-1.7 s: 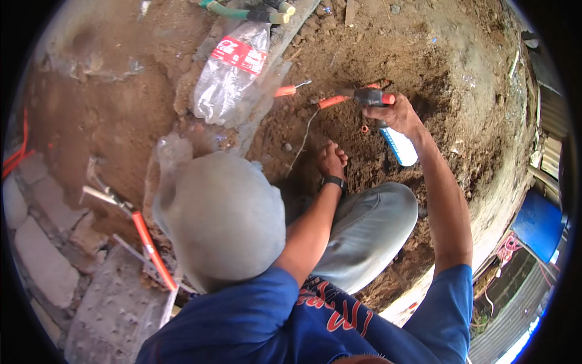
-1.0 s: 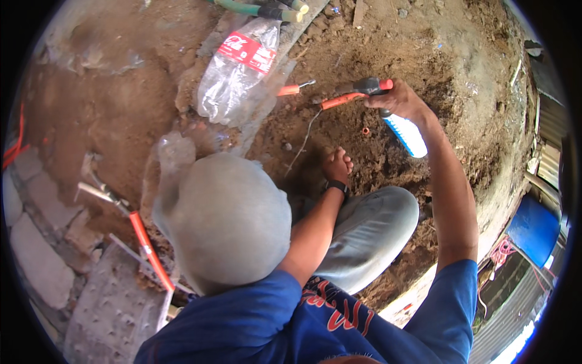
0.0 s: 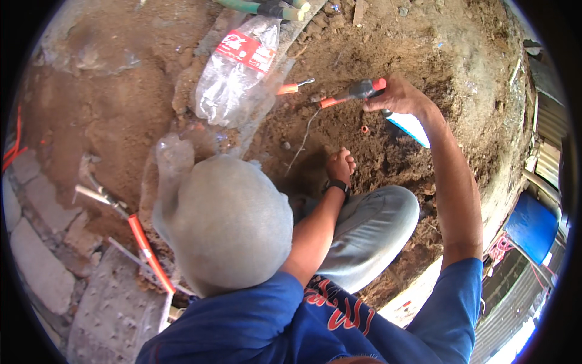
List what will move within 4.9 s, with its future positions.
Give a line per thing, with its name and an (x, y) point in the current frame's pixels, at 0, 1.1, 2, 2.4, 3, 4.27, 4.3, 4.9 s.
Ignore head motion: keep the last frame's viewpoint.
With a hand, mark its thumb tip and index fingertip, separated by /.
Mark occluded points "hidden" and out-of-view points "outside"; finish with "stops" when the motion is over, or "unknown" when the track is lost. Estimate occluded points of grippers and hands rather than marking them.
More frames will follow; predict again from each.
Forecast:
butane torch with blue and white canister: (400, 118) (345, 164) (321, 154) (323, 152) (325, 151) (392, 126) (390, 117) hidden
left hand: (347, 149)/(348, 149) (515, 100)/(504, 76) (379, 99)/(367, 78) (375, 98)/(362, 78) (373, 102)/(360, 82) (420, 80)/(386, 51) (419, 80)/(386, 51) (400, 78)/(367, 51)
right hand: (367, 108)/(373, 100) (343, 153)/(339, 152) (328, 138)/(320, 138) (330, 138)/(323, 139) (331, 136)/(324, 137) (356, 98)/(356, 88) (355, 92)/(354, 82) (356, 94)/(360, 82)

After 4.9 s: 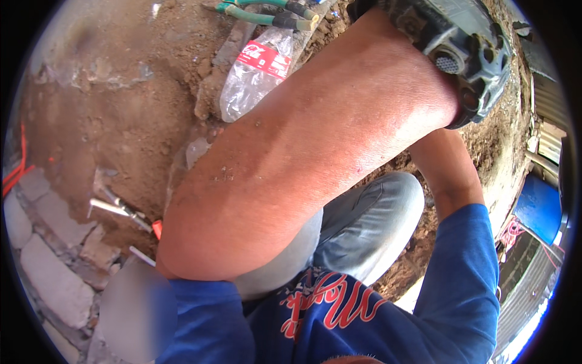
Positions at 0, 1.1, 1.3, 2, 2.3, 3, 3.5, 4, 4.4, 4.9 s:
butane torch with blue and white canister: hidden hidden hidden (403, 109) (419, 114) (446, 144) (437, 141) (387, 160) (328, 168) (325, 158)
left hand: (399, 77)/(370, 54) (406, 87)/(383, 62) (403, 87)/(381, 62) (406, 89)/(387, 65) (378, 108)/(356, 97) (320, 106)/(310, 98) (318, 103)/(314, 96) (351, 134)/(334, 112) (340, 112)/(325, 95) (334, 114)/(324, 97)
right hand: (360, 93)/(362, 81) (369, 90)/(375, 74) (369, 90)/(375, 75) (375, 77)/(382, 61) (399, 85)/(395, 80) (462, 125)/(457, 118) (453, 121)/(450, 112) (404, 149)/(397, 140) (336, 153)/(328, 152) (333, 142)/(325, 141)

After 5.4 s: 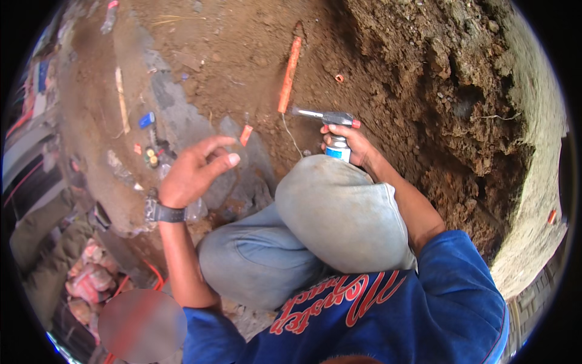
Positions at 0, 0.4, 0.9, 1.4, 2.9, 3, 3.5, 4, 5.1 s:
butane torch with blue and white canister: (338, 146) (338, 145) (337, 141) (337, 141) (291, 52) (291, 50) (291, 47) (311, 47) (346, 79)
left hand: (235, 160)/(233, 143) (237, 160)/(234, 144) (239, 160)/(235, 142) (240, 159)/(236, 140) (224, 149)/(213, 130) (221, 149)/(212, 131) (223, 150)/(214, 131) (214, 149)/(206, 130) (334, 245)/(333, 236)
right hand: (330, 125)/(325, 129) (329, 127)/(325, 131) (331, 121)/(325, 125) (330, 120)/(325, 125) (274, 97)/(269, 80) (273, 96)/(268, 80) (277, 93)/(274, 78) (290, 89)/(284, 76) (293, 95)/(294, 80)

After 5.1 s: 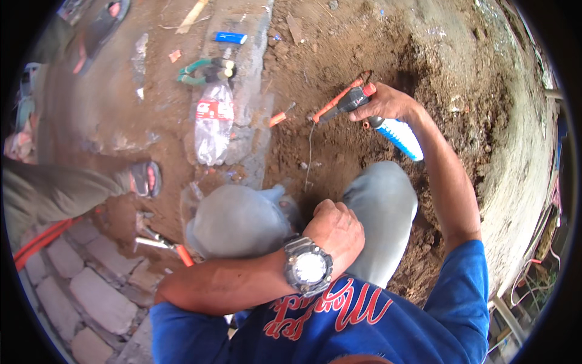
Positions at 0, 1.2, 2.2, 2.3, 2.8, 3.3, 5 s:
butane torch with blue and white canister: (389, 128) (353, 156) (382, 109) (375, 80) (324, 34) (136, 138) (161, 153)
left hand: (339, 241)/(337, 233) (341, 246)/(337, 242) (342, 146)/(316, 98) (356, 135)/(318, 68) (301, 111)/(255, 64) (158, 168)/(131, 138) (153, 232)/(156, 238)
right hand: (350, 116)/(350, 106) (347, 150)/(343, 154) (382, 72)/(380, 55) (385, 26)/(363, 11) outside/(398, 14) (254, 93)/(252, 97) (312, 122)/(313, 110)

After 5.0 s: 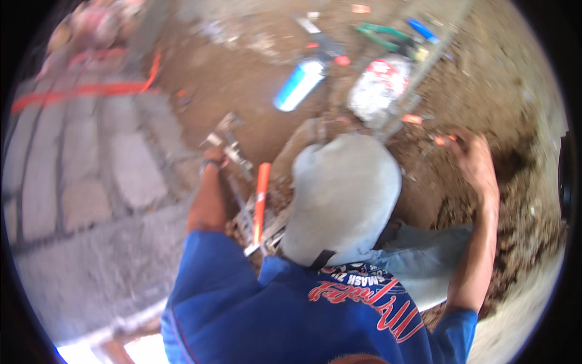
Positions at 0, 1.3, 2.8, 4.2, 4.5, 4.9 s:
short white pipe: (221, 147) (234, 29) (366, 165) (397, 148) (411, 146) (413, 146)
thin pull wire: hidden (404, 162) (395, 155) (419, 138) hidden hidden
left hand: (225, 142)/(224, 149) (274, 42)/outside (378, 188)/(376, 196) (397, 153)/(390, 158) (407, 149)/(400, 154) (409, 149)/(407, 148)
right hand: (448, 142)/(450, 134) (411, 157)/(405, 158) (400, 147)/(400, 149) (458, 131)/(460, 131) (460, 137)/(460, 149) (447, 133)/(440, 137)

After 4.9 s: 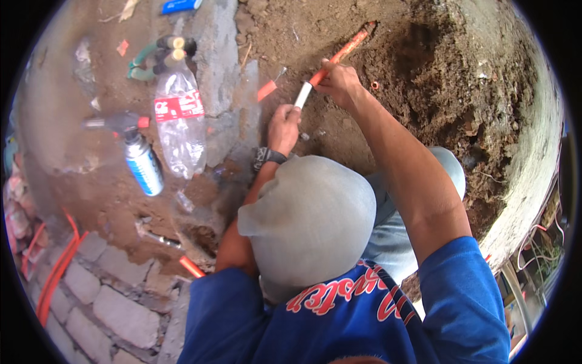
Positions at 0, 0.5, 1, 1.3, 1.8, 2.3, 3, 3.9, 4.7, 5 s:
short white pipe: (302, 99) (308, 95) (310, 96) (310, 95) stops
orange conduit pipe: (341, 56) (344, 54) (343, 56) (343, 56) (343, 55) (343, 56) (339, 62) (333, 66) stops
left hand: (298, 108)/(296, 106) (303, 100)/(303, 95) (303, 100)/(306, 94) (305, 100)/(307, 97) (309, 96)/(309, 85) stops
right hand: (326, 59)/(323, 69) (327, 62)/(324, 67) (327, 62)/(323, 67) (327, 62)/(323, 68) (326, 62)/(322, 69) (327, 63)/(323, 69) (342, 67)/(335, 57) (336, 71)/(332, 61) stops

